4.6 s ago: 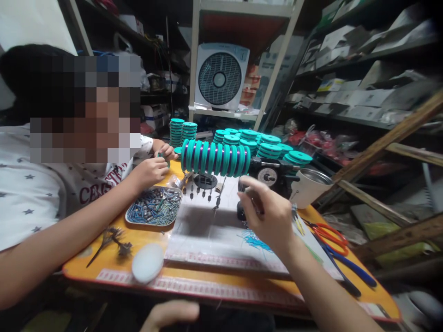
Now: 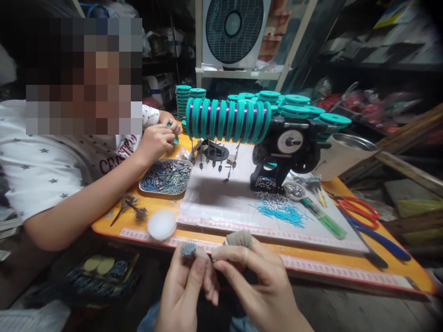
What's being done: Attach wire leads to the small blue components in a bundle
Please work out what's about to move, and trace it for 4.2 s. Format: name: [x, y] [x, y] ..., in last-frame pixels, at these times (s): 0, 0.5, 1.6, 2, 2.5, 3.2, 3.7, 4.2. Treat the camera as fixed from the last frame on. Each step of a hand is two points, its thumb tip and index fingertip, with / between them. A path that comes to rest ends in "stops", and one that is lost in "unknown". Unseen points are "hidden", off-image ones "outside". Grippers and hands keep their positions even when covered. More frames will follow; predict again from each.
bundle of small blue components: [188, 252] [170, 288] [185, 278] [167, 261] [155, 262] [125, 265] [22, 223] [162, 240]
thin wire lead: [210, 259] [212, 272] [209, 274] [208, 275] [196, 265] [185, 266] [173, 267] [193, 265]
left hand: [204, 255]/[205, 266] [187, 275]/[190, 279] [199, 273]/[202, 280] [182, 255]/[186, 274] [170, 257]/[174, 278] [153, 246]/[154, 270] [95, 204]/[103, 239] [181, 240]/[184, 249]
right hand: [224, 257]/[216, 260] [231, 273]/[224, 275] [220, 279]/[211, 281] [226, 274]/[225, 291] [205, 280]/[203, 275] [198, 284]/[216, 307] [196, 277]/[213, 299] [215, 259]/[196, 270]

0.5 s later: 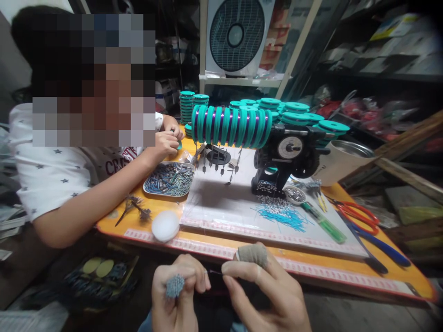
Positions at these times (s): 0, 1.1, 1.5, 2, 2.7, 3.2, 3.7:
bundle of small blue components: [175, 286] [189, 277] [172, 261] [160, 261] [136, 260] [51, 217] [167, 240]
thin wire lead: [215, 272] [212, 274] [211, 275] [200, 265] [190, 264] [180, 263] [197, 264]
left hand: [192, 273]/[194, 278] [203, 272]/[205, 280] [186, 255]/[190, 274] [175, 256]/[179, 277] [162, 243]/[162, 266] [112, 202]/[118, 235] [186, 239]/[188, 249]
right hand: [233, 274]/[227, 275] [223, 279]/[214, 280] [228, 275]/[228, 291] [208, 280]/[207, 274] [202, 283]/[220, 303] [201, 275]/[217, 295] [219, 259]/[200, 268]

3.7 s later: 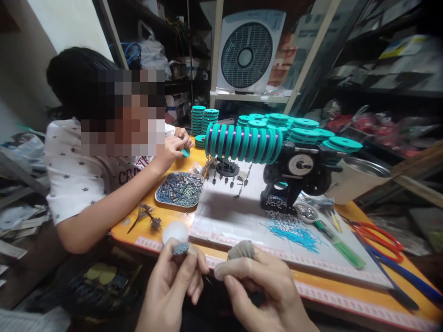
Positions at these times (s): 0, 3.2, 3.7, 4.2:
bundle of small blue components: [180, 251] [152, 269] [151, 277] hidden
left hand: [199, 252]/[199, 263] [178, 254]/[174, 234] [178, 206]/[177, 197] unknown
right hand: [230, 275]/[212, 284] [190, 301]/[219, 326] [198, 277]/[194, 293] [220, 271]/[212, 285]

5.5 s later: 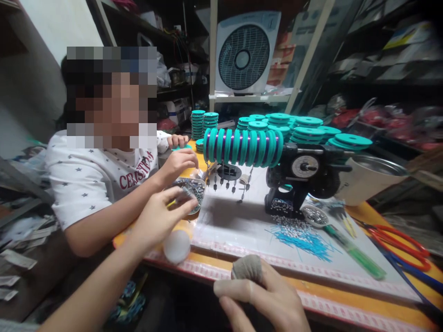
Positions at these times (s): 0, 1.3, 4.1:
bundle of small blue components: [180, 198] [188, 272] [207, 282]
left hand: [200, 202]/[195, 210] [212, 271]/[206, 278] [215, 284]/[217, 272]

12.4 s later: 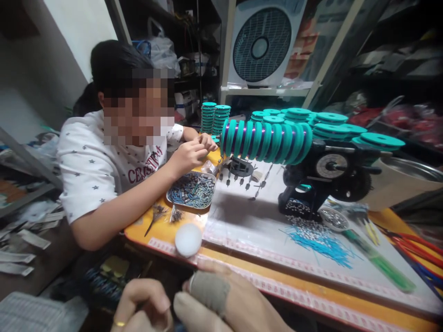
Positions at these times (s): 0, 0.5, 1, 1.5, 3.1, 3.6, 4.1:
bundle of small blue components: hidden [185, 187] [182, 190] [206, 270] hidden [213, 265] [224, 251]
small blue component: hidden hidden hidden [231, 301] [236, 308] [243, 284] [255, 268]
left hand: [209, 141]/[209, 140] [186, 193]/[189, 195] [194, 194]/[191, 194] [248, 309]/[230, 294] unknown

